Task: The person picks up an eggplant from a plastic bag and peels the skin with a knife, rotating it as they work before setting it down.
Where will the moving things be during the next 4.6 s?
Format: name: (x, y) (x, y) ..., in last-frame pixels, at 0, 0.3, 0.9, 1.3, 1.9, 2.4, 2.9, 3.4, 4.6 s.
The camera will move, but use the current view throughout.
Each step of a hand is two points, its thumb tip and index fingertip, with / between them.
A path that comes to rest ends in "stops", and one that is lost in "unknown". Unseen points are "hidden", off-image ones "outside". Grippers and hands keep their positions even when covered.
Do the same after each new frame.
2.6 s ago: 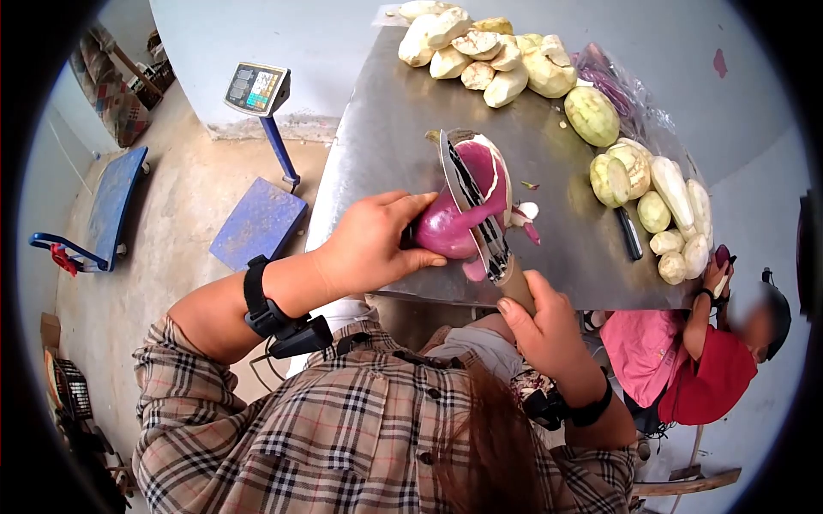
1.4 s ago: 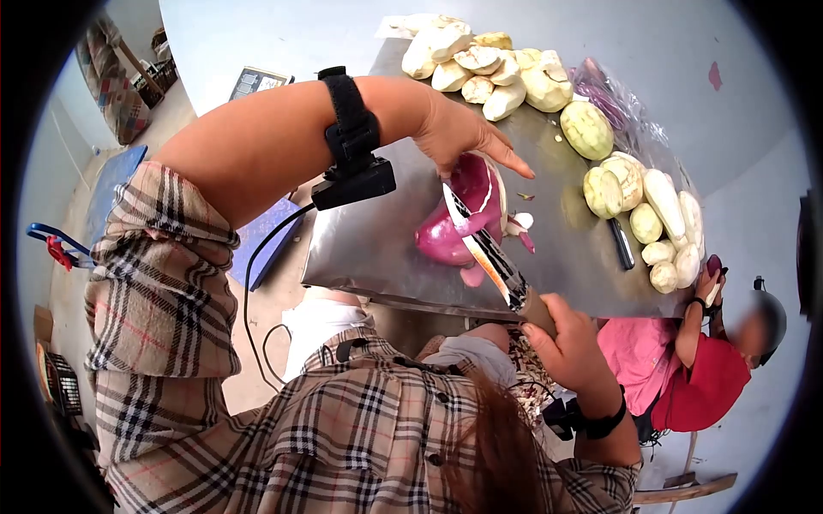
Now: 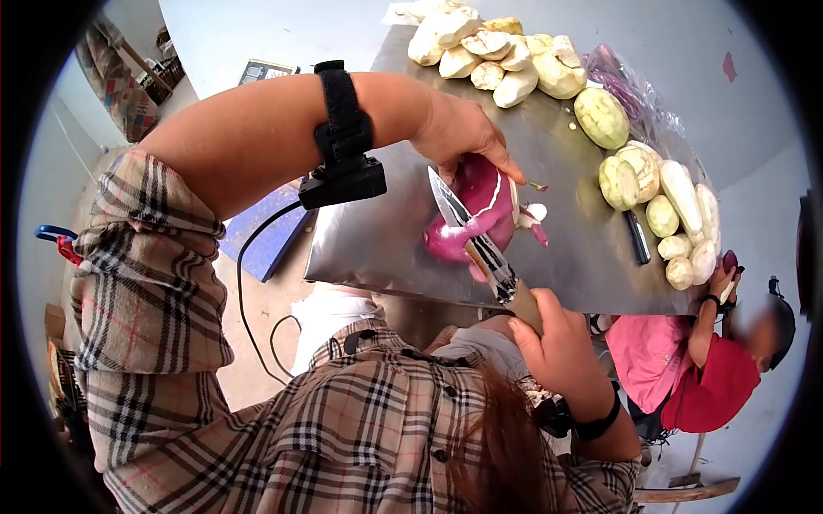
purple eggplant: (477, 209) (478, 211) (482, 210) (483, 207) (490, 208) (493, 211) (502, 216) stops
knife with wooden handle: (490, 258) (500, 283) (494, 283) (476, 265) (492, 279) (469, 291) (590, 268) (631, 228) (641, 232)
left hand: (442, 181)/(524, 185) (442, 181)/(523, 183) (440, 181)/(521, 180) (440, 179)/(521, 177) (440, 184)/(520, 172) (441, 186)/(517, 169) (464, 181)/(520, 171) (485, 171)/(507, 169) (539, 137)/(550, 110)
right hand: (510, 325)/(526, 301) (520, 347)/(535, 324) (513, 345)/(532, 321) (499, 328)/(520, 301) (512, 340)/(532, 318) (497, 342)/(517, 323) (590, 328)/(581, 323) (614, 254)/(607, 255) (620, 258)/(613, 255)

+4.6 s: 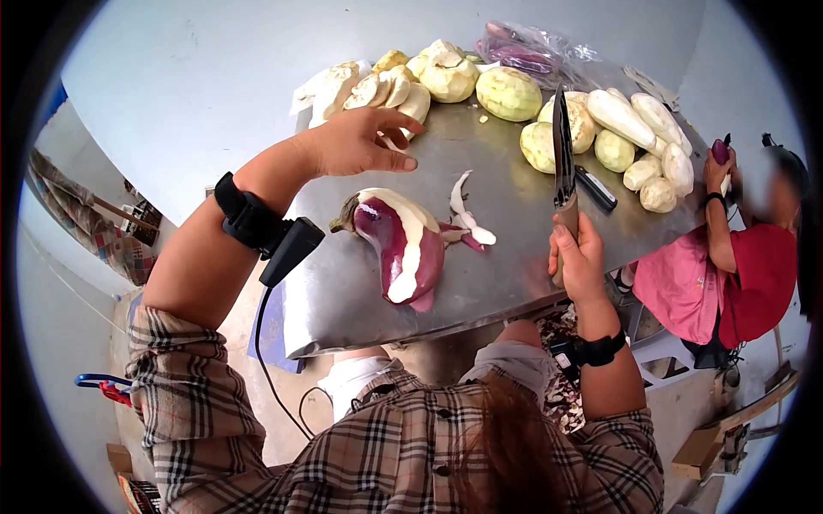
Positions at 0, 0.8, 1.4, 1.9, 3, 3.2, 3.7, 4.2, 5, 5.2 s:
purple eggplant: (404, 244) (405, 243) (369, 221) stops
knife with wooden handle: (564, 186) (565, 179) (537, 188) (535, 197) (515, 191) stops
bunch of eggplant peel strips: (464, 229) (464, 229) (464, 229) (464, 229) (464, 229) (464, 229) (464, 229) (464, 229) (439, 259) (436, 266)
left hand: (408, 165)/(416, 132) (359, 244)/(404, 190) (323, 229)/(340, 158) (326, 290)/(317, 238) (350, 297)/(321, 225) (348, 295)/(316, 222) (342, 289)/(306, 222) stops
right hand: (557, 223)/(553, 223) (557, 221)/(554, 218) (540, 223)/(541, 219) (562, 210)/(566, 190) (489, 134)/(491, 128) (493, 139)/(502, 138) (494, 141)/(495, 138) (475, 151)/(477, 148) (438, 273)/(425, 232) (436, 277)/(424, 248)

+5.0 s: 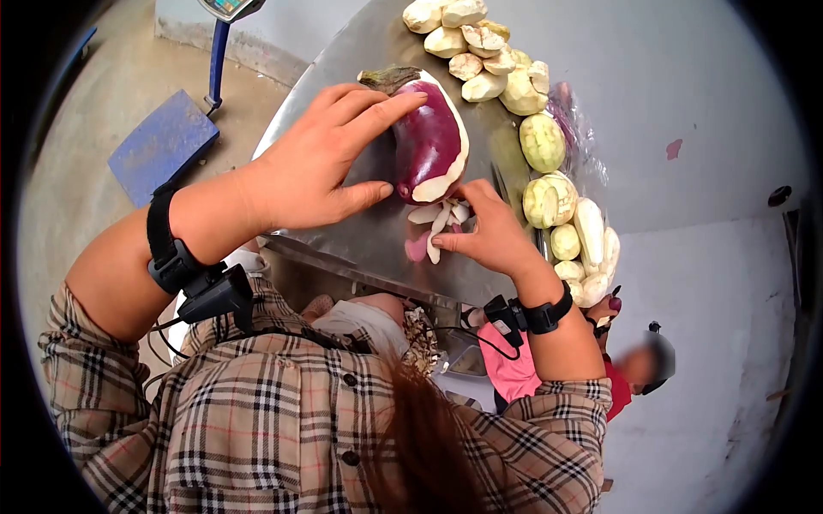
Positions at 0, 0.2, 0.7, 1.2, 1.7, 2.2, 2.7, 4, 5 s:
purple eggplant: (431, 135) (431, 135) (431, 135) (431, 135) (431, 135) (431, 135) (431, 135) (426, 153) (464, 152)
knife with wooden handle: (503, 193) (503, 193) (503, 193) (503, 193) (503, 193) (503, 193) (503, 193) (561, 245) (583, 258)
bunch of eggplant peel strips: (437, 224) (434, 229) (433, 235) (535, 260) (536, 376) (444, 405) hidden hidden hidden
left hand: (375, 181)/(423, 94) (373, 184)/(426, 97) (367, 181)/(422, 99) (369, 187)/(425, 105) (393, 199)/(420, 107) (392, 193)/(415, 105) (390, 187)/(414, 103) (380, 130)/(456, 103) (427, 199)/(469, 123)
right hand: (438, 239)/(450, 193) (439, 243)/(444, 208) (435, 244)/(441, 232) (533, 269)/(530, 257) (532, 376)/(533, 371) (449, 402)/(445, 405) (456, 401)/(455, 402) (525, 268)/(535, 260) (537, 269)/(536, 265)

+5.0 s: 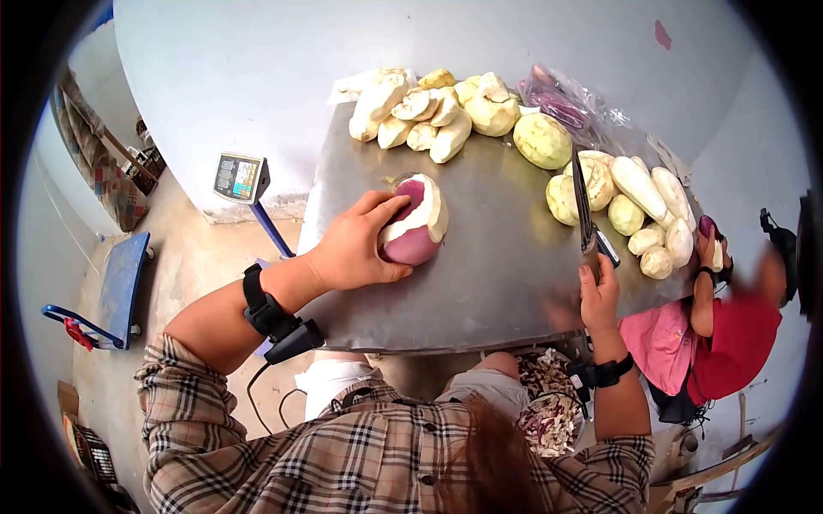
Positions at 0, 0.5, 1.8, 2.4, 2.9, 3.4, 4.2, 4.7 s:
purple eggplant: (413, 222) (458, 247) (448, 249) (441, 247) stops
knife with wooden handle: (586, 234) (597, 234) (506, 288) (497, 264) (508, 275) (510, 279) (517, 281) (521, 282)
left hand: (407, 273)/(406, 198) (435, 294)/(446, 218) (414, 285)/(416, 235) (415, 285)/(412, 233) (415, 283)/(411, 236) stops
right hand: (581, 266)/(584, 261) (585, 269)/(587, 260) (506, 342)/(514, 310) (499, 317)/(510, 287) (512, 329)/(522, 295) (510, 332)/(517, 304) (518, 335)/(528, 300) (520, 333)/(529, 300)

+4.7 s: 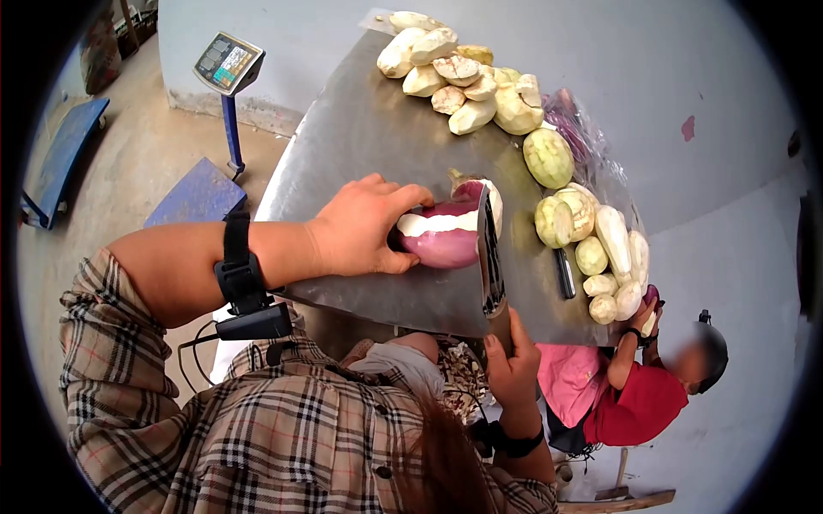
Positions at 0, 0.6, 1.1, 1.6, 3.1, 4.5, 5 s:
knife with wooden handle: (492, 283) (485, 274) (475, 256) (473, 264) (470, 288) (460, 289) (454, 305)
left hand: (405, 256)/(424, 205) (404, 255)/(425, 203) (405, 257)/(422, 205) (408, 258)/(426, 206) (410, 260)/(422, 214) (490, 242)/(496, 208) (490, 240)/(495, 207)
right hand: (489, 336)/(505, 306) (481, 331)/(493, 302) (471, 314)/(487, 286) (470, 321)/(487, 291) (469, 345)/(485, 313) (466, 340)/(495, 304) (463, 358)/(493, 322)

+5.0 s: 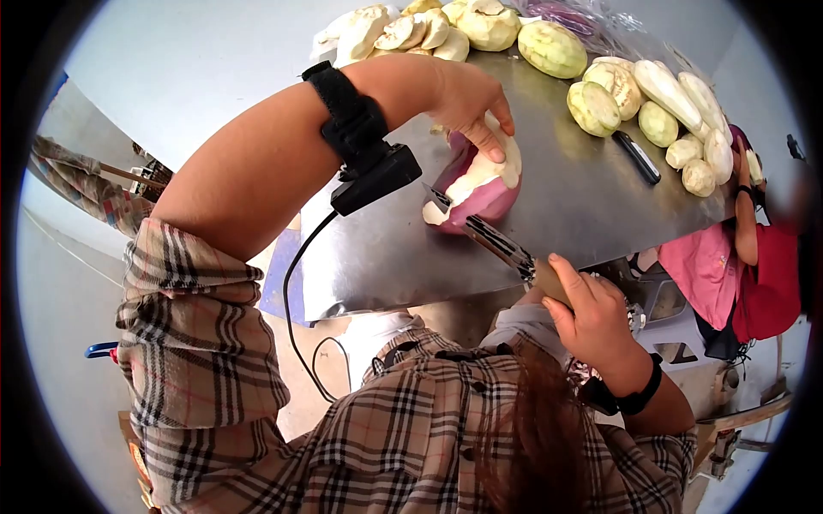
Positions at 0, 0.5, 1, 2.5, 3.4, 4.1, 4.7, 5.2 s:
purple eggplant: (478, 188) (478, 186) (476, 184) (470, 184) (457, 192) (438, 194) (444, 208) (443, 209)
knife with wooden handle: (508, 252) (487, 246) (491, 254) (546, 286) (570, 246) (531, 230) (527, 235) (513, 228)
left hand: (502, 170)/(504, 132) (493, 169)/(502, 129) (497, 167)/(502, 130) (476, 151)/(465, 122) (472, 149)/(490, 139) (467, 156)/(467, 136) (492, 188)/(505, 154) (495, 191)/(505, 154)
right hand: (545, 304)/(554, 252) (534, 296)/(536, 247) (537, 303)/(536, 253) (607, 307)/(595, 285) (597, 295)/(603, 257) (566, 277)/(568, 237) (569, 284)/(569, 242) (545, 281)/(547, 243)

